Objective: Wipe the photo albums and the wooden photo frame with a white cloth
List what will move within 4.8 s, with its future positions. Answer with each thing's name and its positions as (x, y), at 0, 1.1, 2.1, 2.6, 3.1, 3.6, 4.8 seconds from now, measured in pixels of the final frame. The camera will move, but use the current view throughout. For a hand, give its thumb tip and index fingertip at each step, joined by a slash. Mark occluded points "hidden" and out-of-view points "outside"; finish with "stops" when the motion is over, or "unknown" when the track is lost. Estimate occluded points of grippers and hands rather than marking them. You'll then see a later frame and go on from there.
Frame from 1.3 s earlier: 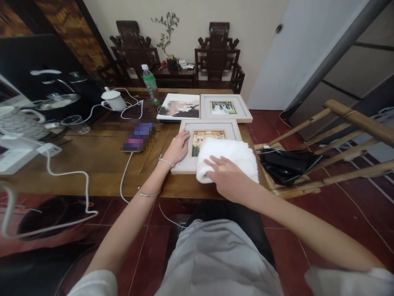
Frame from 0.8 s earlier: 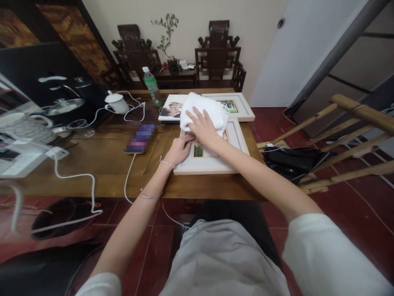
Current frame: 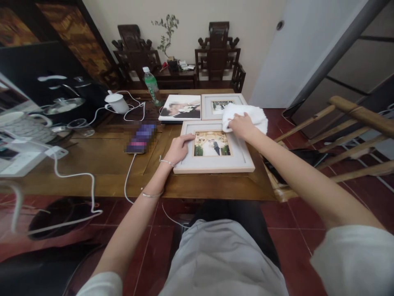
white folded cloth: (245, 118) (240, 131) (235, 125) (236, 149) (232, 116) (238, 160) (229, 158)
left hand: (185, 143)/(197, 139) (185, 144)/(197, 140) (189, 142)/(196, 137) (192, 142)/(197, 139) stops
right hand: (235, 126)/(229, 125) (241, 149)/(230, 146) (232, 139)/(223, 136) (234, 166)/(219, 161) (228, 128)/(218, 126) (236, 177)/(221, 177) (229, 174)/(211, 173)

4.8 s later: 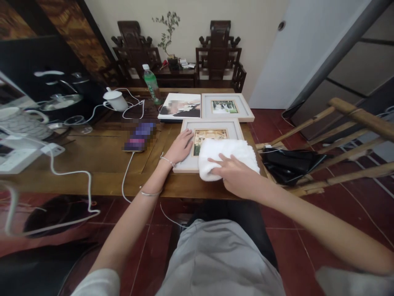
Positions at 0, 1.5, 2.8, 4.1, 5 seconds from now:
white folded cloth: (228, 158) (222, 121) (210, 145) (230, 155) (249, 133)
left hand: (193, 141)/(195, 135) (190, 140)/(196, 136) (185, 130)/(190, 127) (191, 135)/(194, 133) (193, 140)/(195, 135)
right hand: (228, 174)/(210, 173) (217, 137)/(205, 133) (203, 161)/(194, 160) (221, 173)/(211, 172) (244, 148)/(233, 146)

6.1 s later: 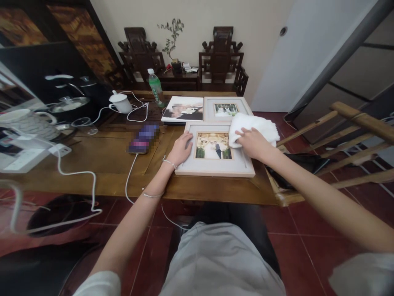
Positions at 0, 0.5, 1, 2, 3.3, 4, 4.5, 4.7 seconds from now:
white folded cloth: (253, 131) (234, 141) (209, 130) (233, 126) (222, 151) (214, 128) (227, 152) (243, 154)
left hand: (191, 143)/(196, 136) (192, 143)/(196, 137) (189, 134)/(190, 123) (195, 143)/(197, 137) (195, 143)/(197, 137) (194, 137)/(194, 127) (194, 138)/(196, 135) (195, 139)/(197, 136)
right hand: (246, 142)/(240, 145) (230, 154)/(217, 152) (202, 143)/(192, 143) (228, 141)/(217, 137) (221, 166)/(202, 167) (205, 143)/(195, 139) (221, 169)/(209, 169) (231, 168)/(223, 170)

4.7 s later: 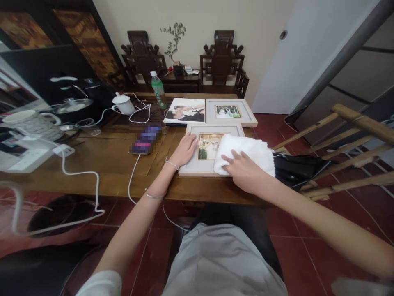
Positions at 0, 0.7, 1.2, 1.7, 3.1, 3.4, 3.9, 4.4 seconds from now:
white folded cloth: (244, 155) (257, 156) (246, 130) (244, 157) (255, 149) (244, 153) (231, 127) (229, 164)
right hand: (232, 170)/(224, 171) (247, 173)/(236, 171) (240, 143)/(231, 142) (242, 167)/(226, 165) (257, 165)/(241, 166) (246, 165)/(228, 166) (227, 139)/(217, 136) (230, 179)/(212, 177)

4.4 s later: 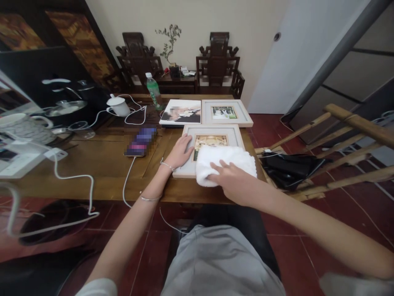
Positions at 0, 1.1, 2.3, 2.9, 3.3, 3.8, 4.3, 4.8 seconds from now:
white folded cloth: (226, 164) (224, 164) (219, 152) (217, 143) (210, 156) (210, 139) (234, 160) (232, 160)
left hand: (193, 147)/(193, 138) (193, 147)/(195, 139) (192, 146)/(195, 139) (193, 144)/(195, 139) (189, 137)/(193, 134) (191, 138)/(192, 133) (190, 145)/(194, 139) (188, 148)/(195, 139)
right hand: (227, 180)/(209, 177) (223, 182)/(205, 178) (212, 168)/(198, 163) (209, 158)/(199, 155) (202, 175)/(189, 171) (200, 154)/(190, 151) (226, 180)/(213, 176) (228, 176)/(215, 177)

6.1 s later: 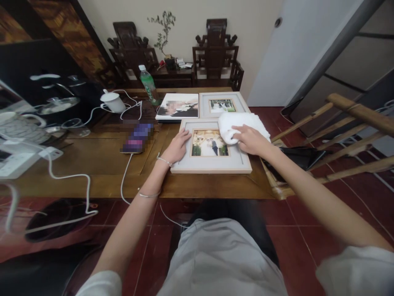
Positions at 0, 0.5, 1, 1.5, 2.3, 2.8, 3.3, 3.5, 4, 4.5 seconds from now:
white folded cloth: (243, 128) (250, 155) (236, 118) (215, 118) (256, 147) (231, 114) (229, 157) (222, 151) (223, 134) (208, 140)
left hand: (185, 145)/(194, 135) (186, 142)/(193, 135) (186, 140)/(193, 135) (185, 141)/(194, 136) (184, 144)/(194, 137) (184, 144)/(194, 138) (185, 143)/(194, 136) (186, 143)/(193, 136) (189, 139)/(194, 136) (188, 132)/(190, 125)
right hand: (242, 142)/(233, 142) (251, 170)/(240, 173) (230, 130)/(221, 126) (208, 129)/(203, 131) (253, 163)/(240, 167) (230, 131)/(221, 128) (226, 172)/(217, 175) (220, 166)/(203, 164) (218, 149)/(205, 148) (198, 156)/(190, 155)

